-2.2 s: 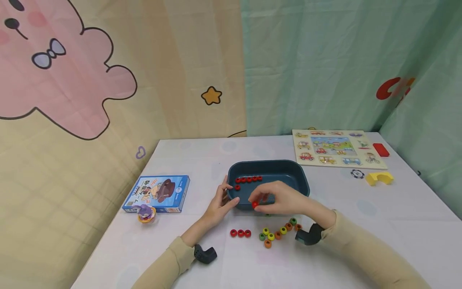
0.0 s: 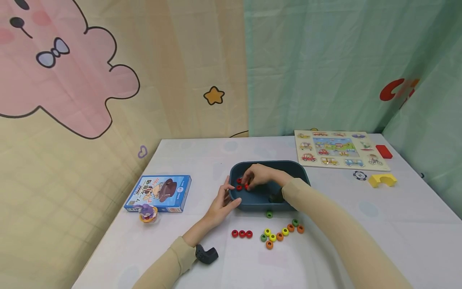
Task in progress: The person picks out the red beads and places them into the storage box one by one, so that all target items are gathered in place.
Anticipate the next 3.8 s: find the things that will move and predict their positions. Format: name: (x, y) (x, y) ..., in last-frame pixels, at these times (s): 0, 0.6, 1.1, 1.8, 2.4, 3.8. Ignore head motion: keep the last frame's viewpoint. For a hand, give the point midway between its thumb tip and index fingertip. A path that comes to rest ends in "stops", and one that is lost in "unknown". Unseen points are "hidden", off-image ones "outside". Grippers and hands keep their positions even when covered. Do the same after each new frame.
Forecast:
red bead: (249, 234) (249, 234) (249, 234) (249, 234) (249, 234) (253, 182)
right hand: (244, 188) (244, 189) (243, 188) (246, 184) (246, 234) (250, 184)

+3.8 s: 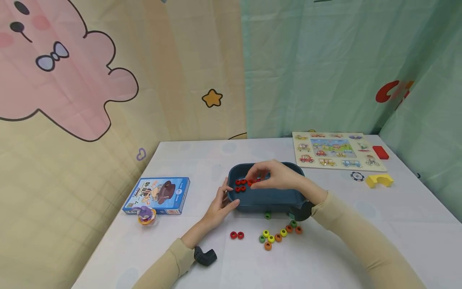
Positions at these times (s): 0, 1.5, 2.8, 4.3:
red bead: (240, 235) (240, 235) (240, 235) (250, 180)
right hand: (248, 185) (245, 186) (239, 236) (250, 181)

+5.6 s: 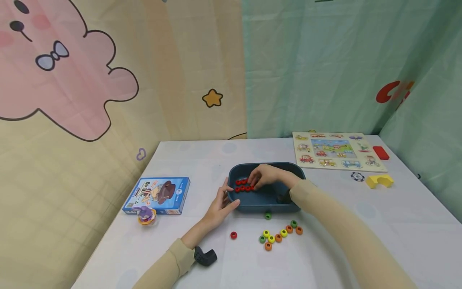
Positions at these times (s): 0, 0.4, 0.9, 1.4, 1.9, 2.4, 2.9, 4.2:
red bead: (234, 235) (234, 235) (234, 235) (234, 235) (234, 235) (236, 239) (249, 225) (260, 187)
right hand: (250, 187) (251, 180) (245, 191) (234, 231) (231, 240) (232, 242) (245, 227) (257, 187)

